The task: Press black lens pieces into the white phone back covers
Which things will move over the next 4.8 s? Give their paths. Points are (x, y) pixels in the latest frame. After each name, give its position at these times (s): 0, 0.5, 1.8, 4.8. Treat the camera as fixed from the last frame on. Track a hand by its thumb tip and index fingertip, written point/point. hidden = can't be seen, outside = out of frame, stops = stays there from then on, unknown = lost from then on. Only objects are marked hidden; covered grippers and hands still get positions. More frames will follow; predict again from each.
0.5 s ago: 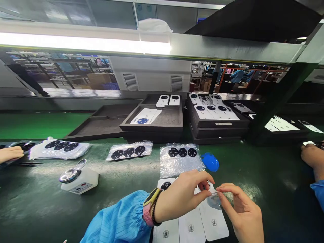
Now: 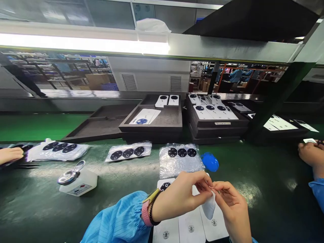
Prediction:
white wiping cloth: (209, 205) (206, 202) (207, 215) hidden
left hand: (212, 196)/(213, 194) (210, 191)/(209, 184) (207, 199)/(206, 185) (151, 149)/(152, 146)
right hand: (211, 190)/(211, 190) (218, 191)/(218, 195) (207, 200)/(205, 204) (136, 158)/(135, 165)

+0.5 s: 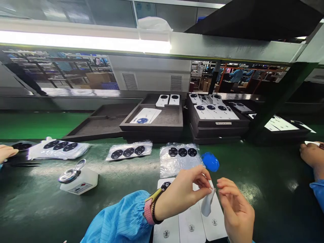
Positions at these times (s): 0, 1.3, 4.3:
white wiping cloth: (208, 201) (208, 214) hidden
left hand: (211, 190)/(210, 184) (209, 199)/(207, 184) (151, 148)/(153, 145)
right hand: (220, 191)/(219, 195) (208, 200)/(206, 204) (137, 157)/(136, 164)

